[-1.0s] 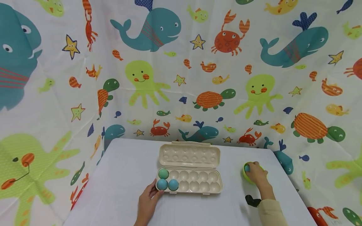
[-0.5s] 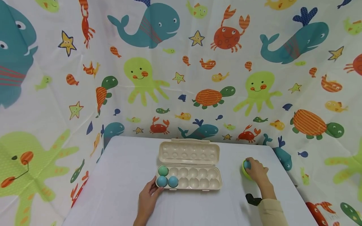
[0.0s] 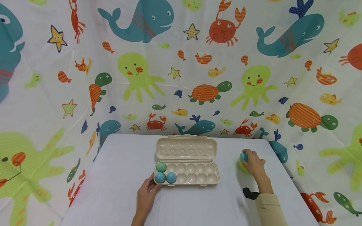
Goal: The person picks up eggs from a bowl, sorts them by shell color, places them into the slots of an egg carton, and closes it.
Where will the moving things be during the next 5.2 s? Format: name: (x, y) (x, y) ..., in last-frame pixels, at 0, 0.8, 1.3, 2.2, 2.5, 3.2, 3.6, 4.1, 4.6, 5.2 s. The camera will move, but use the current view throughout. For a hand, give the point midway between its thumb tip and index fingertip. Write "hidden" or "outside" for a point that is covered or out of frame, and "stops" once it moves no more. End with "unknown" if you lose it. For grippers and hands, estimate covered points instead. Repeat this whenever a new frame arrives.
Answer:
blue egg: (244, 157) (231, 156) (221, 157) (191, 169) (187, 172) (182, 177) stops
right hand: (241, 157) (228, 156) (218, 157) (187, 170) (182, 173) (178, 177) (178, 178) (178, 177) (178, 175) (189, 171)

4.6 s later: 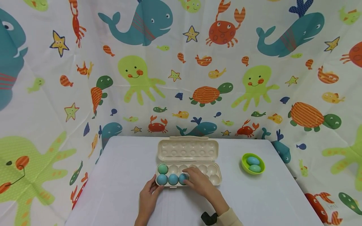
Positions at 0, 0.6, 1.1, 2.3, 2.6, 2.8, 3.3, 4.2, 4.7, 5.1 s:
blue egg: (253, 161) (253, 161) (253, 161) (253, 161) (252, 158) (252, 158) (249, 158) (248, 156) (244, 152) (237, 153)
right hand: (180, 177) (190, 173) (207, 165) (246, 156) (248, 158) (248, 159) (247, 161) (246, 157) (241, 152) (233, 153)

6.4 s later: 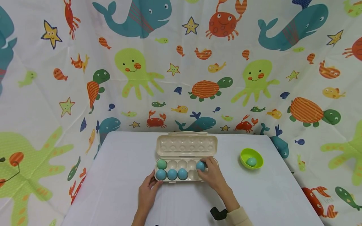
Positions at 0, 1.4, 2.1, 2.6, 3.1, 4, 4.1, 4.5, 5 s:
blue egg: (201, 166) (193, 174) stops
right hand: (196, 167) (188, 175) (190, 170) (201, 162) (222, 153) (245, 155) (246, 156) (246, 160) (247, 161)

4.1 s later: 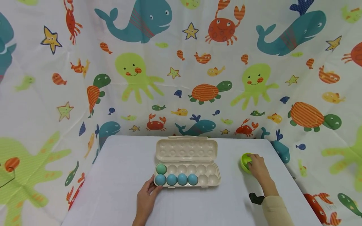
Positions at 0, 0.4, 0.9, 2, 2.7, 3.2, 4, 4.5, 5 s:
green egg: hidden hidden (247, 165) (242, 156) (214, 155) (194, 157) (173, 166) (172, 168) (171, 169)
right hand: (246, 160) (246, 165) (248, 165) (239, 157) (210, 155) (189, 157) (169, 166) (167, 168) (171, 162)

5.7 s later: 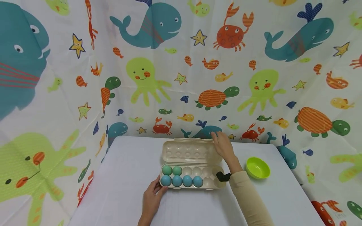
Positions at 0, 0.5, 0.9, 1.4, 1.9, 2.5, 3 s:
beige egg carton with hinged lid: (192, 164) (192, 165) (191, 165) (193, 167) (192, 173) (192, 175) (194, 178)
left hand: (161, 182) (153, 171) (160, 140) (165, 142) (169, 158) (174, 180) (175, 186)
right hand: (211, 134) (210, 140) (210, 140) (213, 144) (214, 161) (211, 180) (212, 186)

